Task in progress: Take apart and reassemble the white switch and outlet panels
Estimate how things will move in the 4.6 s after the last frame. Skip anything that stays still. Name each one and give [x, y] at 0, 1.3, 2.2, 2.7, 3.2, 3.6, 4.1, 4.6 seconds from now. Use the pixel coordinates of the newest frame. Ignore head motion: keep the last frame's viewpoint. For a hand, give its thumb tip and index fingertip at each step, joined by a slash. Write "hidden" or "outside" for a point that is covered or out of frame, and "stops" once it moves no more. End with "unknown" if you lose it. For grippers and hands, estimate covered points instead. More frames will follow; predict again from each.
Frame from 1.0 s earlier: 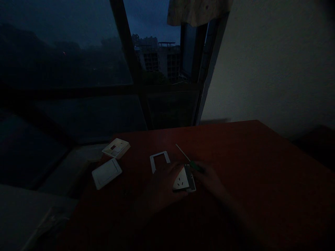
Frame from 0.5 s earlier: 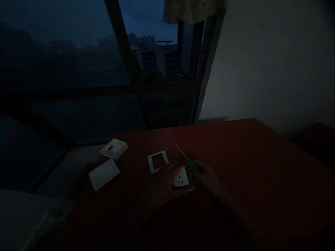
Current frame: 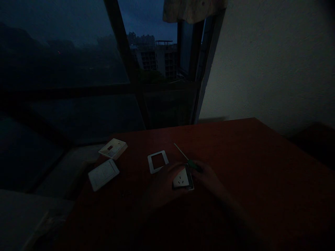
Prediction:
left hand: [187, 193]/[187, 167] [185, 193]/[186, 169] [137, 188]/[137, 179] [136, 196]/[136, 186] [137, 193]/[137, 183] [151, 192]/[152, 184] [183, 175]/[188, 174] [187, 175]/[191, 175]

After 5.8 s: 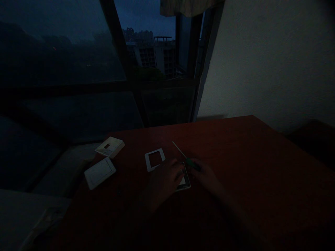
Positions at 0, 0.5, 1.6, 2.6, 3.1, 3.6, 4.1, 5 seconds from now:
green-handled screwdriver: [187, 160] [200, 156] [206, 162] [198, 161] [191, 155] stops
left hand: [182, 174]/[185, 171] [177, 190]/[173, 163] [180, 192]/[175, 165] stops
right hand: [189, 168]/[186, 165] [205, 167]/[201, 154] [209, 156]/[209, 152] [203, 165]/[192, 151] [193, 158]/[185, 145] [190, 155]/[185, 143] [188, 154]/[188, 148] [189, 153]/[185, 144]

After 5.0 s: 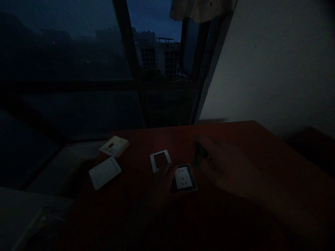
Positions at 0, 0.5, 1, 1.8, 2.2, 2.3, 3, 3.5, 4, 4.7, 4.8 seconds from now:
right hand: [198, 155]/[194, 146] [197, 152]/[194, 144] [199, 152]/[195, 142] [200, 157]/[194, 142] [203, 160]/[194, 140] [200, 158]/[194, 141] [199, 152]/[193, 136] [196, 153]/[196, 140] [200, 153]/[194, 135] [197, 152]/[194, 138] [199, 154]/[192, 137]

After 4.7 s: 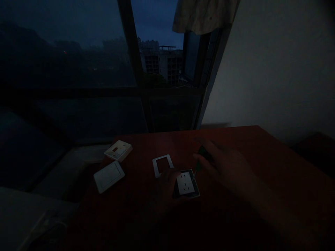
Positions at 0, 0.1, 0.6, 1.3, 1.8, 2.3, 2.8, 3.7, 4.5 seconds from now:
green-handled screwdriver: [200, 160] [199, 160] [200, 161] [199, 162] [202, 161] [202, 160] [217, 159] [210, 164] [201, 149]
right hand: [199, 157]/[196, 143] [201, 159]/[194, 142] [204, 161]/[192, 143] [202, 162]/[192, 146] [206, 162]/[196, 144] [199, 159]/[201, 148] [220, 151]/[223, 147] [213, 165]/[207, 151] [206, 141]/[210, 142]

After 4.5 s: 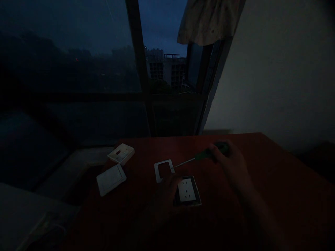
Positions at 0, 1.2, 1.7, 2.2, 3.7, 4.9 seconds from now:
green-handled screwdriver: [203, 155] [195, 168] stops
right hand: [208, 147]/[212, 148] [204, 169]/[201, 167] stops

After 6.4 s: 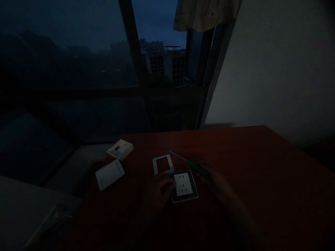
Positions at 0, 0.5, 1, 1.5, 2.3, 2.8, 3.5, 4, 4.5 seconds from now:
green-handled screwdriver: [192, 165] [199, 156] [196, 169] [194, 170] [179, 170] [179, 167] [177, 165] stops
left hand: [173, 183]/[176, 185] [179, 205]/[175, 173] [180, 205]/[176, 172] [181, 206]/[176, 172] [182, 203]/[177, 173] [182, 205]/[176, 171] [182, 197]/[177, 173] [178, 187]/[176, 176] [183, 204]/[177, 170]
right hand: [202, 164]/[199, 164] [208, 158]/[206, 154] [199, 161]/[199, 158] [196, 164]/[196, 161] [177, 174]/[177, 169] [176, 167]/[175, 162] [176, 164]/[173, 158] [171, 163]/[173, 157] [171, 163]/[173, 157]

